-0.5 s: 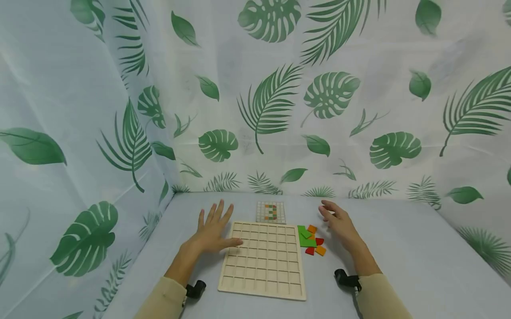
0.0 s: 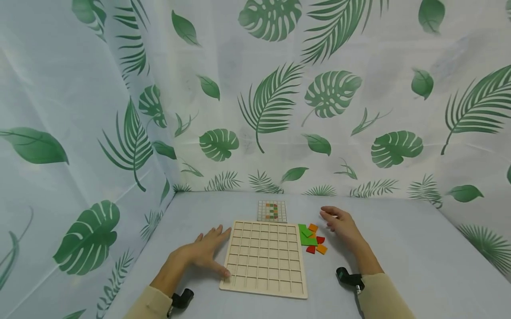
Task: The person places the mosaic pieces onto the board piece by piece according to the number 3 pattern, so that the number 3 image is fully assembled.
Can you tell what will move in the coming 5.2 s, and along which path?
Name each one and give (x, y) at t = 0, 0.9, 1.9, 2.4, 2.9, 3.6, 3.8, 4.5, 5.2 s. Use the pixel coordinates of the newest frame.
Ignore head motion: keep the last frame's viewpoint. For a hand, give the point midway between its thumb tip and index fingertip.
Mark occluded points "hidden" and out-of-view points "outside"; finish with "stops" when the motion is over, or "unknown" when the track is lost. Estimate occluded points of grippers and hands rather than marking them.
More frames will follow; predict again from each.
orange square tile: (313, 228) (313, 227) (314, 226) (311, 207) (291, 207) (268, 211) (263, 214) (258, 228) (255, 234)
right hand: (328, 210) (319, 226) (320, 223) (317, 206) (298, 206) (276, 210) (272, 214) (266, 228) (263, 234)

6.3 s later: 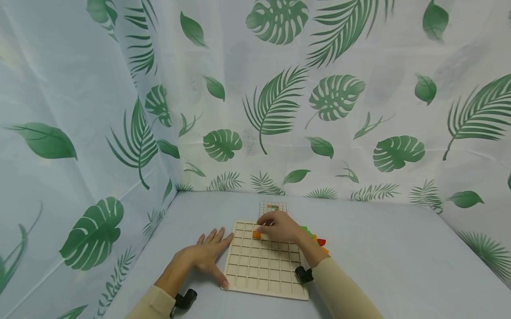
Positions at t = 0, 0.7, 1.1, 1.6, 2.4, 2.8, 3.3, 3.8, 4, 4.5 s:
green square tile: (308, 235) (308, 235) (308, 235) (308, 235) (308, 235) (308, 235) (308, 235) (310, 234) (310, 234) (308, 223)
right hand: (266, 225) (300, 214) (307, 216) (311, 218) (313, 227) (313, 231) (314, 233) (314, 234) (314, 234) (312, 223)

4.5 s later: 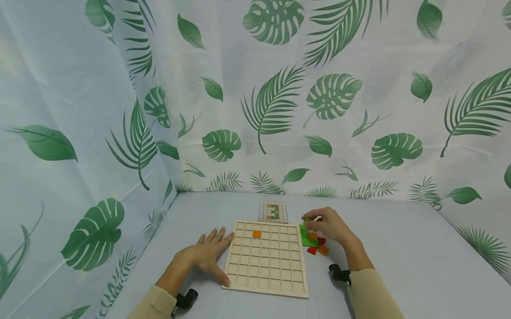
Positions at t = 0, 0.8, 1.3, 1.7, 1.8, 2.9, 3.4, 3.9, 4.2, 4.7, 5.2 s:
green square tile: (307, 222) (288, 210) (273, 218) (268, 222) (267, 223) (265, 234) stops
right hand: (311, 221) (293, 211) (280, 218) (275, 222) (275, 224) (272, 235) (272, 236) (272, 233) (279, 217) (299, 209) (311, 211)

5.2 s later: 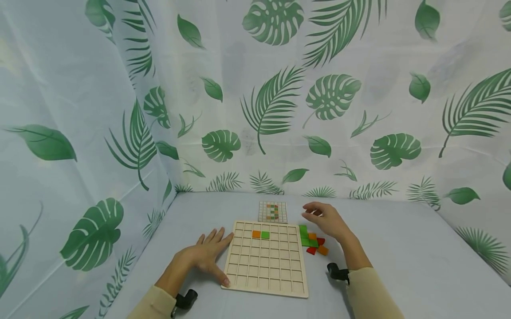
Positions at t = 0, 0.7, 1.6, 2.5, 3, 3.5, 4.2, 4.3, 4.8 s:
red quarter-circle tile: (321, 241) (321, 241) (320, 241) (321, 240) (320, 228) (315, 221) (305, 218) (303, 217) (287, 212)
right hand: (311, 211) (320, 219) (326, 237) (326, 241) (325, 230) (319, 222) (311, 215) (310, 215) (294, 210)

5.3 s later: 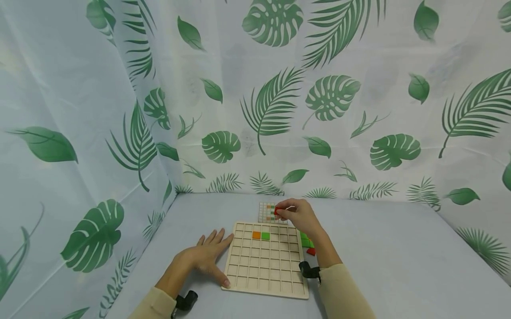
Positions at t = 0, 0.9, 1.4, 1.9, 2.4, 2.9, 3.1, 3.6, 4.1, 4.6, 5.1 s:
red quarter-circle tile: (277, 212) (276, 229) (274, 237) (274, 237) (273, 234) (273, 230) (272, 230) (273, 236) stops
right hand: (285, 210) (284, 227) (283, 233) (281, 234) (279, 235) (281, 231) (280, 232) stops

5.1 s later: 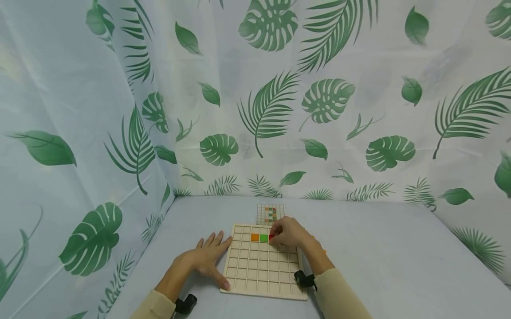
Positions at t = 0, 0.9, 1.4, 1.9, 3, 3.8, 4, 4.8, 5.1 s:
green square tile: hidden (301, 231) (301, 231) (301, 231) (301, 230) (294, 217) (290, 218) (276, 232) (274, 238)
right hand: (279, 238) (300, 221) (302, 222) (306, 226) (306, 228) (301, 215) (297, 216) (283, 229) (280, 234)

